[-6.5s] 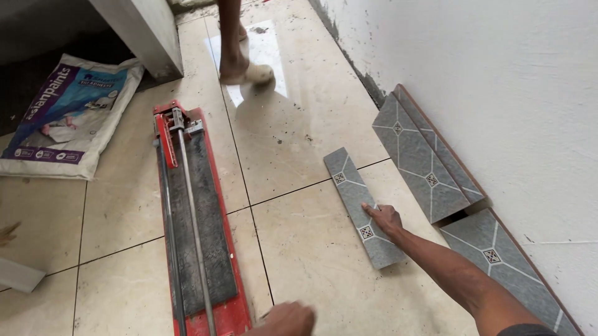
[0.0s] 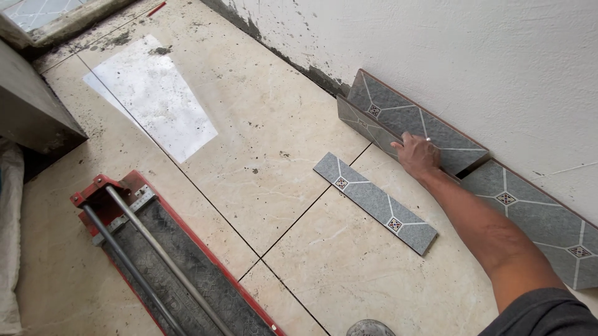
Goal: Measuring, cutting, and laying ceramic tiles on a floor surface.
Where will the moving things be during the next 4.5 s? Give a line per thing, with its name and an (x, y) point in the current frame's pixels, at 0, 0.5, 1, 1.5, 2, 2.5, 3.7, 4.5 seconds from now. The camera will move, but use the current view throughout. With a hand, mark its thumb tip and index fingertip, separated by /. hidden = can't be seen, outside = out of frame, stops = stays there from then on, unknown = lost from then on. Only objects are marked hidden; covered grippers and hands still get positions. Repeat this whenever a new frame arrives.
wide grey patterned tile: (388, 140) (317, 179) (199, 287) (205, 286) (214, 291) stops
small white and green tape measure: hidden hidden outside outside outside (117, 324) (92, 274) (91, 273)
right hand: (393, 145)/(407, 146) (325, 176)/(326, 181) (207, 272)/(215, 285) (212, 269)/(224, 282) (184, 301)/(192, 285) (141, 312)/(146, 310) (129, 244)/(126, 241) (127, 245)/(125, 241)

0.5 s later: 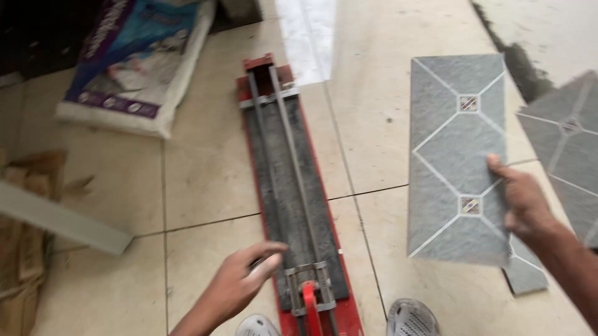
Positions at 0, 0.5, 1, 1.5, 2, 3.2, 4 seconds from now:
wide grey patterned tile: (459, 159) (297, 185) (298, 188) (302, 196) stops
small white and green tape measure: hidden (255, 221) (259, 224) (232, 221) (249, 170) (234, 127) (234, 126)
left hand: (277, 259)/(282, 250) (269, 214)/(267, 220) (272, 217)/(264, 226) (237, 204)/(237, 204) (269, 168)/(261, 172) (243, 128)/(245, 129) (242, 128)/(243, 129)
right hand: (487, 157)/(475, 164) (317, 176)/(313, 191) (316, 178)/(315, 194) (299, 185)/(305, 178) (270, 171)/(272, 173) (272, 120)/(270, 116) (270, 119)/(269, 116)

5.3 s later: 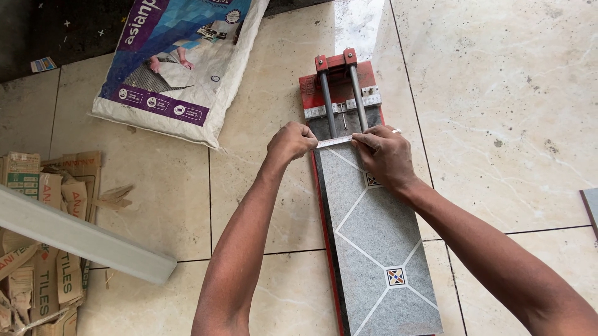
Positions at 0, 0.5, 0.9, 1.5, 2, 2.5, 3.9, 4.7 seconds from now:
wide grey patterned tile: (377, 235) (377, 235) (377, 235) (377, 235) (377, 235) (377, 235) (366, 223) (365, 223)
small white and green tape measure: (304, 143) (304, 143) (304, 143) (303, 142) (302, 137) (305, 137) (313, 132) (312, 252)
left hand: (312, 146)/(314, 145) (313, 145)/(314, 145) (314, 145)/(314, 144) (313, 144)/(315, 143) (311, 138)/(313, 140) (314, 137)/(315, 139) (320, 132)/(321, 134) (322, 245)/(322, 245)
right hand: (355, 144)/(355, 137) (356, 143)/(356, 138) (356, 143)/(356, 138) (354, 141)/(353, 135) (349, 135)/(350, 129) (353, 135)/(354, 129) (364, 130)/(366, 127) (408, 236)/(409, 219)

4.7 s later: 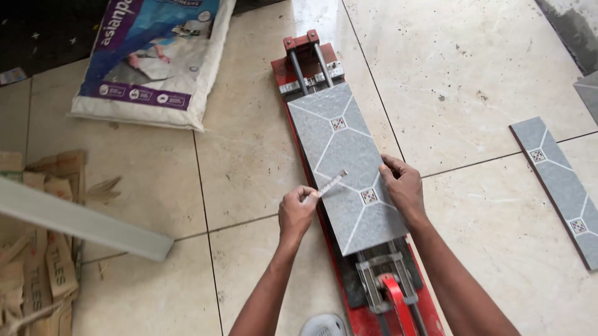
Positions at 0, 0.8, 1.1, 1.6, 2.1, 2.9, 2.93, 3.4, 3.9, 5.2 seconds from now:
wide grey patterned tile: (348, 168) (351, 156) (351, 156) (351, 156) (347, 155) (350, 156) (350, 150) (353, 158) (350, 163) (332, 154)
small white and green tape measure: (306, 199) (327, 248) (329, 247) (325, 246) (325, 246) (329, 243) (330, 240) (321, 276) hidden hidden
left hand: (314, 190)/(313, 192) (337, 246)/(337, 251) (340, 246)/(339, 249) (336, 245)/(336, 249) (337, 241)/(336, 246) (339, 241)/(338, 243) (339, 242)/(338, 244) (332, 272)/(333, 274) (315, 233)/(303, 228) (307, 176)/(301, 180)
right hand: (384, 168)/(383, 157) (378, 244)/(373, 232) (382, 245)/(376, 232) (381, 240)/(378, 233) (381, 237)/(377, 231) (384, 241)/(380, 233) (385, 240)/(380, 232) (391, 268)/(387, 256) (390, 172)/(395, 166) (403, 178)/(407, 166)

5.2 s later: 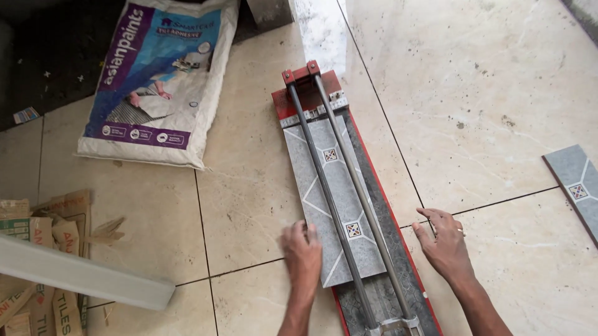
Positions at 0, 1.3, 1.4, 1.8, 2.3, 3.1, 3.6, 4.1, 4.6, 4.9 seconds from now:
wide grey patterned tile: (335, 198) (337, 181) (338, 181) (338, 179) (339, 178) (340, 193) (335, 154) (331, 151) (330, 154) (330, 158)
left hand: (308, 225)/(302, 225) (351, 276)/(313, 223) (350, 275)/(313, 223) (351, 273)/(312, 219) (352, 269)/(313, 217) (314, 182)/(294, 169) (310, 153)/(294, 144) (308, 154)/(297, 150) (306, 152)/(295, 147) (306, 153)/(294, 146)
right hand: (415, 226)/(420, 210) (387, 257)/(385, 215) (387, 257)/(385, 216) (388, 252)/(386, 211) (389, 250)/(387, 211) (400, 261)/(394, 232) (353, 142)/(358, 126) (357, 145)/(363, 134) (355, 143)/(360, 131) (354, 142)/(359, 130)

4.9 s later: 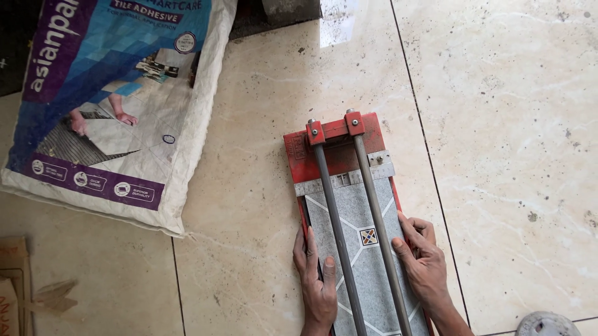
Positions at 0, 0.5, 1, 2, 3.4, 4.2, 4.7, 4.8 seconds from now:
wide grey patterned tile: (363, 271) (369, 299) (373, 284) (363, 278) stops
left hand: (329, 254)/(308, 227) (339, 313)/(297, 280) outside outside outside outside stops
right hand: (393, 237)/(400, 213) outside/(446, 310) outside outside outside stops

